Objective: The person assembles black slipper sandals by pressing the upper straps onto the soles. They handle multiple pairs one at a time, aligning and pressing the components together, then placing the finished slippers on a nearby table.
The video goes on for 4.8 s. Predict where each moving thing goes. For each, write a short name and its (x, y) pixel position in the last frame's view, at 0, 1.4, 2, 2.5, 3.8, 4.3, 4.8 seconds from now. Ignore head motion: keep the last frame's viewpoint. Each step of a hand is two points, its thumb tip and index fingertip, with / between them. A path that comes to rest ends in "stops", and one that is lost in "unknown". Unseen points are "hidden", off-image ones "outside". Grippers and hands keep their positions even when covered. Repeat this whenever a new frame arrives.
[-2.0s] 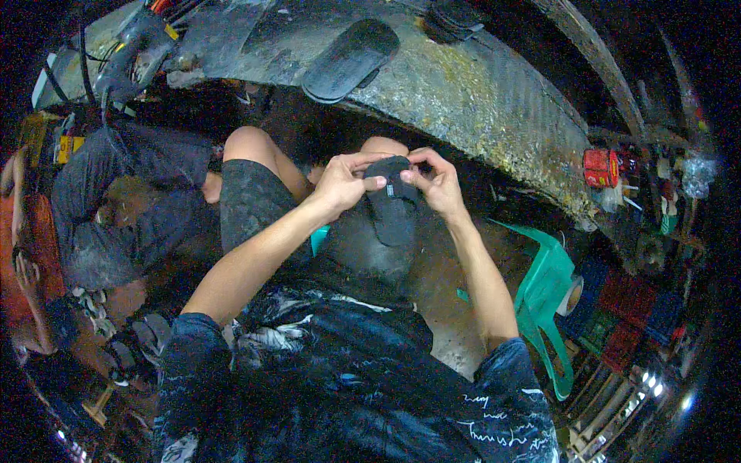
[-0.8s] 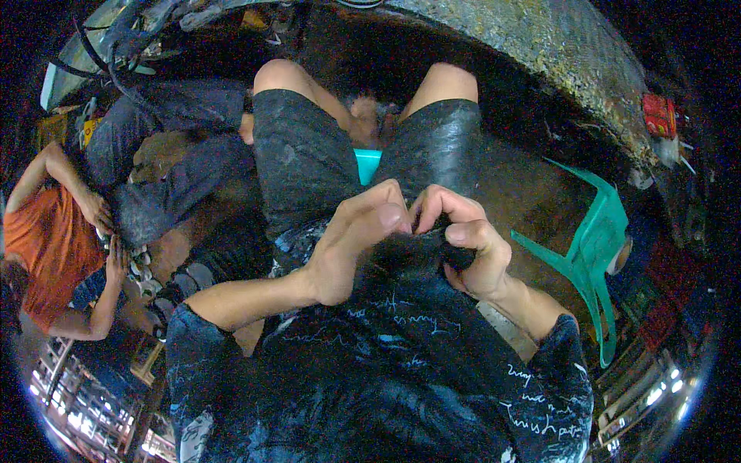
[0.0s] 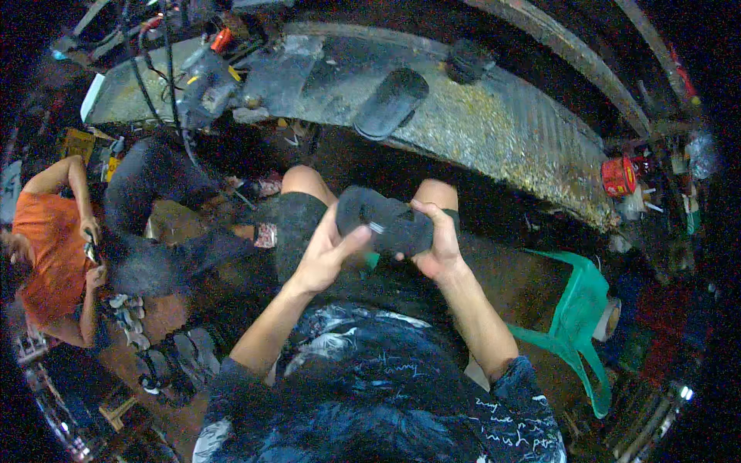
black flip-flop with black straps: (384, 222) (310, 96) stops
black slipper upper with black straps: hidden (377, 245) (490, 242) (426, 207) (463, 238) (446, 249) (444, 258)
black slipper sole: (390, 104) (372, 235) (426, 210) (424, 209) (464, 244) (436, 229) (443, 235)
left hand: (344, 207)/(355, 195) (366, 219)/(364, 193) (407, 177)/(419, 176) (421, 190)/(428, 177) (444, 245)/(440, 221) (395, 217)/(440, 228) (397, 219)/(429, 237)
right hand: (415, 196)/(396, 210) (403, 207)/(371, 199) (492, 227)/(481, 224) (432, 206)/(430, 202) (463, 243)/(476, 225) (423, 255)/(443, 239) (412, 252)/(435, 241)

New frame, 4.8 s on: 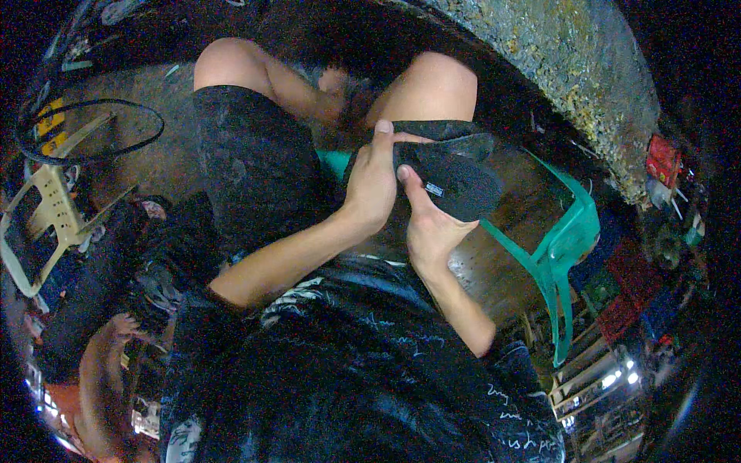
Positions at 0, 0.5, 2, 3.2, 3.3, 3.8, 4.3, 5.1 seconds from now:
black slipper upper with black straps: (446, 185) (449, 173) (546, 124) (367, 306) (363, 308) (348, 303) (336, 290) (432, 192)
black slipper sole: (446, 139) (453, 146) hidden hidden hidden hidden hidden (427, 123)
left hand: (380, 117)/(426, 144) (392, 106)/(407, 135) (354, 170)/(310, 29) (362, 330)/(347, 303) (345, 331)/(324, 283) (331, 312)/(329, 289) (324, 300)/(319, 281) (420, 179)/(414, 181)
right hand: (400, 170)/(436, 157) (421, 181)/(431, 179) (528, 234)/(649, 123) (382, 295)/(385, 269) (377, 299)/(378, 272) (378, 314)/(384, 279) (365, 304)/(374, 303) (455, 183)/(465, 138)

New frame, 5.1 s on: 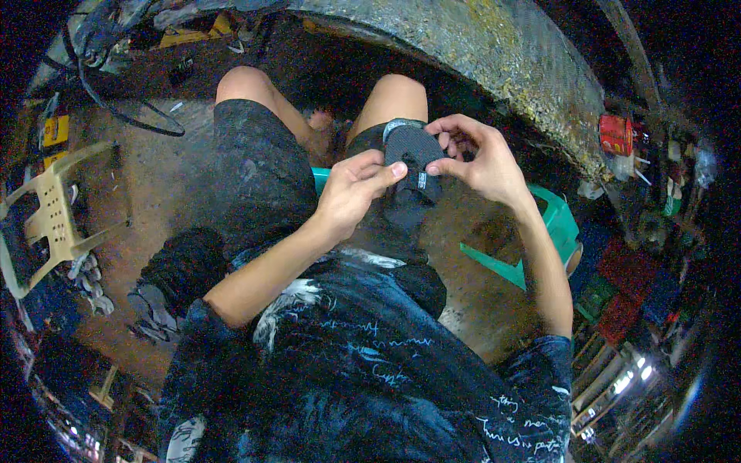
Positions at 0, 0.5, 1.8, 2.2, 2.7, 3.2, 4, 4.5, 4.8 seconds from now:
black slipper upper with black straps: (412, 174) (398, 166) (400, 198) (373, 231) outside hidden hidden hidden hidden
black slipper upper with gray straps: hidden hidden hidden hidden hidden outside (612, 76) (533, 65) (444, 129)
black slipper sole: hidden hidden hidden hidden hidden hidden (610, 52) (536, 58) (441, 120)
glossy black slipper sole: hidden hidden hidden hidden hidden hidden outside (425, 15) (425, 15)
left hand: (402, 169)/(397, 175) (388, 147)/(387, 122) (350, 169)/(346, 139) (346, 179)/(355, 182) outside outside outside (522, 118)/(534, 26) (444, 134)/(438, 61)
right hand: (430, 169)/(433, 133) (416, 146)/(426, 132) (449, 158)/(413, 146) (409, 187)/(391, 197) outside outside (646, 126)/(623, 94) (602, 124)/(554, 96) (494, 102)/(450, 73)

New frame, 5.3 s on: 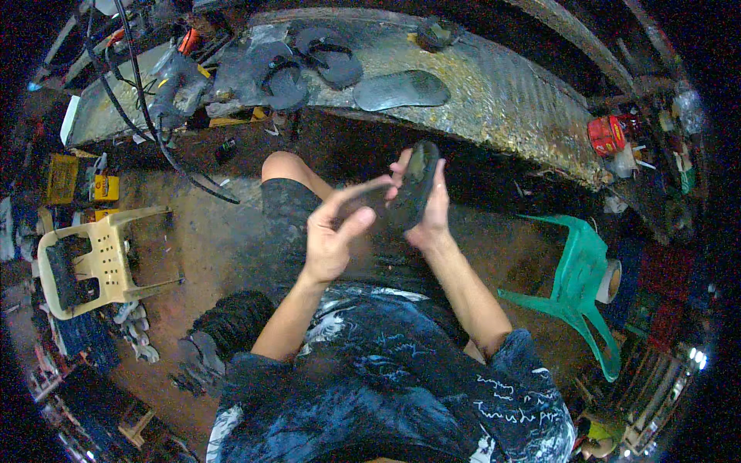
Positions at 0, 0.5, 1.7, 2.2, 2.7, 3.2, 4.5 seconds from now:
black slipper upper with gray straps: (413, 188) (439, 212) (436, 187) (448, 212) (437, 221) (434, 199) (419, 187)
black slipper sole: (361, 197) (396, 184) (433, 191) (422, 196) (437, 193) (438, 179) (405, 136)
left hand: (369, 211)/(369, 177) (364, 150)/(402, 141) (405, 178)/(400, 164) (420, 211)/(425, 186) (399, 195)/(410, 201) (398, 183)/(407, 193) (378, 220)/(375, 172)
right hand: (447, 162)/(404, 161) (443, 203)/(443, 189) (502, 203)/(464, 179) (430, 221)/(443, 203) (405, 222)/(427, 211) (410, 209)/(421, 200) (435, 187)/(440, 164)

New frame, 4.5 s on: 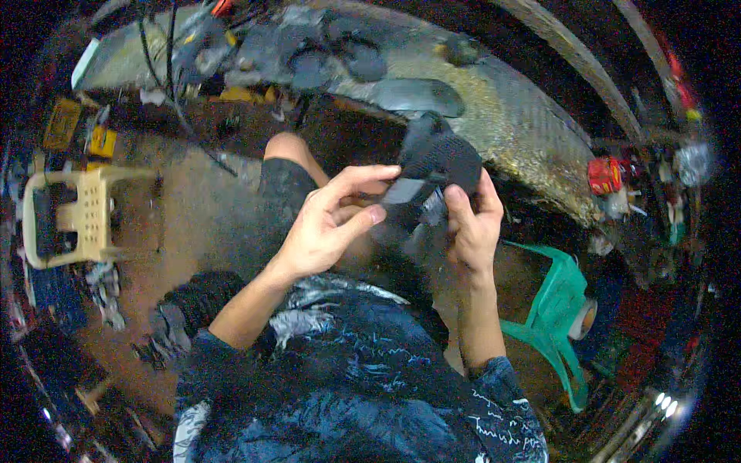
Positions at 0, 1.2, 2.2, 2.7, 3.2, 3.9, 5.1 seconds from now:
black slipper upper with gray straps: (426, 188) (345, 267) (410, 216) (401, 214) (407, 218) (399, 165) hidden
black slipper sole: (421, 137) (353, 249) (408, 183) (406, 181) hidden hidden hidden
black slipper upper with gray straps: (460, 50) (460, 50) (460, 50) (460, 50) (460, 50) (460, 50) (475, 46)
left hand: (381, 212)/(386, 166) (337, 284)/(330, 257) (402, 211)/(405, 210) (397, 202)/(401, 177) (395, 202)/(403, 185) (375, 154)/(365, 130) (360, 16)/(341, 7)
right hand: (441, 191)/(448, 171) (392, 296)/(400, 255) (429, 220)/(436, 189) (419, 208)/(431, 194) (421, 205)/(430, 194) (431, 170)/(427, 147) (482, 57)/(493, 47)

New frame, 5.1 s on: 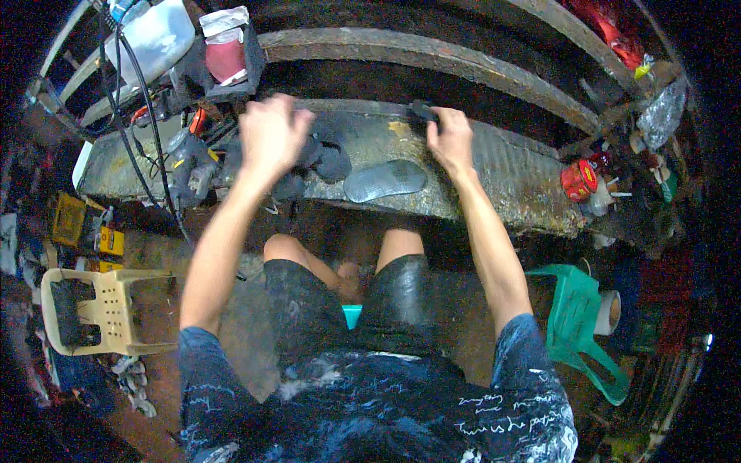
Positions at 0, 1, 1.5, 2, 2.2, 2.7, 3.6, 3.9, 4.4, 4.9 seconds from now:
black slipper upper with gray straps: (423, 113) (413, 271) (398, 262) (400, 262) (410, 265) (433, 279) (416, 277) (415, 282) (436, 255) (356, 197)
glossy black slipper sole: (386, 181) (386, 242) (396, 261) (398, 261) (408, 264) (423, 264) (421, 254) (422, 262) hidden hidden
left hand: (315, 120)/(298, 113) (367, 217)/(402, 214) (402, 250)/(401, 224) (401, 247)/(405, 228) (408, 245)/(411, 226) (413, 277)/(414, 260) (384, 250)/(402, 257) (379, 261)/(394, 262) (408, 273)/(411, 235) (347, 239)/(332, 194)
right hand: (432, 121)/(438, 107) (416, 263)/(413, 255) (404, 256)/(398, 245) (403, 255)/(398, 247) (422, 261)/(412, 252) (427, 282)/(441, 263) (404, 276)/(416, 263) (392, 281)/(410, 273) (429, 261)/(436, 229) (395, 237)/(394, 219)

